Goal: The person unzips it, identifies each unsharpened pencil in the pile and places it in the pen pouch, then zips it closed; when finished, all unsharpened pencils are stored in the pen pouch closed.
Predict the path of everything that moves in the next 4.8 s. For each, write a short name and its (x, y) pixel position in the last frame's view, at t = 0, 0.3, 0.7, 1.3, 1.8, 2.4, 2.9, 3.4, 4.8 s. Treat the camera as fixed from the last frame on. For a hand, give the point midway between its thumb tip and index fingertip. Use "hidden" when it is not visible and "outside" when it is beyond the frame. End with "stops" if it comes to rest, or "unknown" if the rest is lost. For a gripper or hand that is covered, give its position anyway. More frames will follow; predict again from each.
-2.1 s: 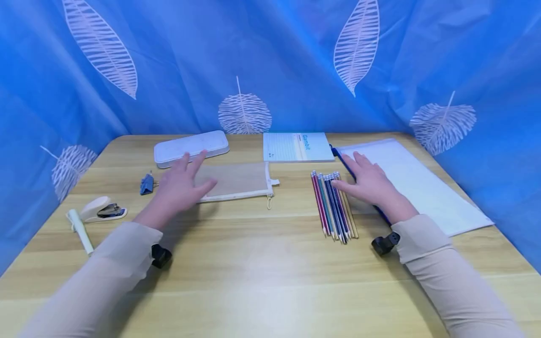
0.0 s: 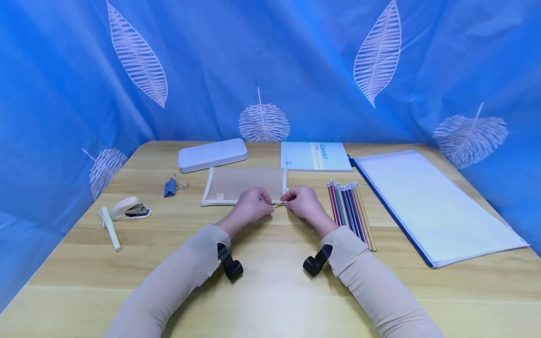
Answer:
mesh zipper pen pouch: (245, 185) (244, 186) (242, 188) (243, 187) (244, 186) (246, 189) (246, 189) (247, 190) (254, 193)
yellow unsharpened pencil: (364, 216) (364, 216) (364, 216) (364, 216) (364, 216) (364, 216) (364, 216) (364, 216) (360, 202)
left hand: (270, 209) (254, 210) (231, 214) (185, 211) (194, 198) (234, 200) (232, 200) (232, 193) (241, 195)
right hand: (284, 204) (284, 204) (283, 205) (284, 204) (284, 204) (284, 204) (287, 203) (355, 192) (364, 192)

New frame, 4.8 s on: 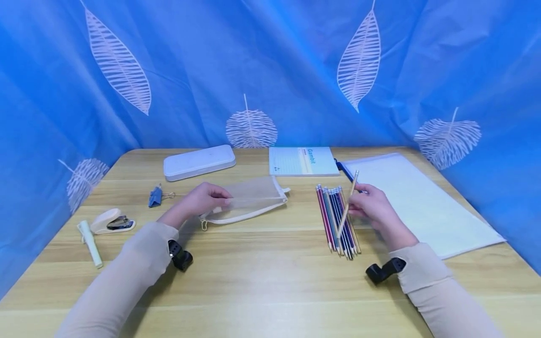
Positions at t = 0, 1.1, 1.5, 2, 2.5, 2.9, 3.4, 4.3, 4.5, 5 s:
mesh zipper pen pouch: (243, 199) (253, 200) (252, 200) (248, 201) (248, 202) (248, 202) (250, 203) (255, 201) (254, 202) (250, 205)
yellow unsharpened pencil: (347, 205) (262, 207) hidden hidden hidden hidden hidden hidden hidden hidden
yellow unsharpened pencil: (352, 224) (352, 224) (352, 224) (352, 224) (356, 222) (356, 219) (307, 202) (259, 202) hidden hidden
left hand: (229, 202) (243, 204) (242, 205) (237, 206) (235, 206) (237, 206) (237, 206) (243, 202) (241, 202) (234, 203)
right hand: (352, 195) (258, 207) (271, 208) (344, 205) (354, 211) (357, 209) (314, 196) (257, 205) (272, 203) (333, 206)

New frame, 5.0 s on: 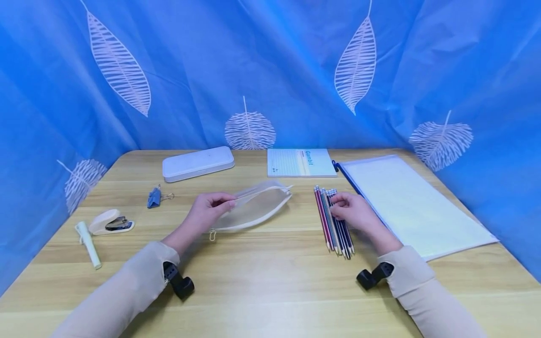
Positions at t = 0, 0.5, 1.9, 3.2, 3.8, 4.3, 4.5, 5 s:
black patterned unsharpened pencil: (340, 223) (343, 225) (336, 206) (260, 207) stops
right hand: (331, 206) (336, 210) (339, 195) (255, 210) (312, 206) (327, 212) (331, 210) (336, 205)

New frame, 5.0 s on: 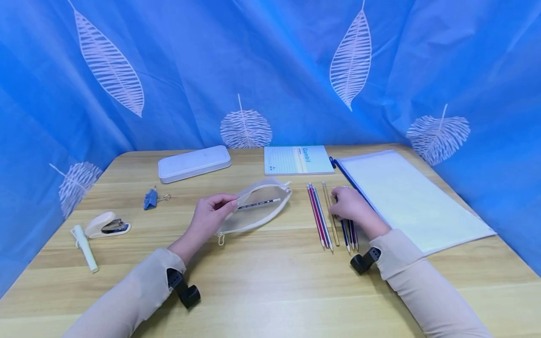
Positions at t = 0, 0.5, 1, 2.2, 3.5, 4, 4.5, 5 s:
yellow unsharpened pencil: (331, 214) (331, 215) (307, 201) hidden hidden hidden hidden hidden
red striped unsharpened pencil: (320, 217) (320, 217) (320, 217) (320, 217) (329, 216) (320, 192) (277, 199) (261, 206)
right hand: (333, 202) (330, 211) (308, 199) (288, 200) (326, 209) (322, 186) (277, 200) (258, 208)

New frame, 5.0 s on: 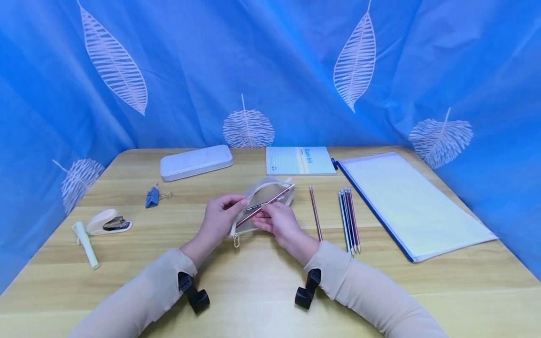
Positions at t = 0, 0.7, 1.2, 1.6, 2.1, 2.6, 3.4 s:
mesh zipper pen pouch: (261, 203) (265, 204) (266, 198) (268, 198) (270, 198) (270, 197) (266, 203)
black patterned unsharpened pencil: (260, 206) (264, 204) (267, 202) (271, 201) (273, 201) (277, 199) hidden
left hand: (246, 202) (250, 205) (248, 194) (253, 193) (252, 195) (244, 224) (233, 231)
right hand: (260, 208) (260, 205) (247, 227) (241, 233) (245, 228) (248, 224) (273, 215)

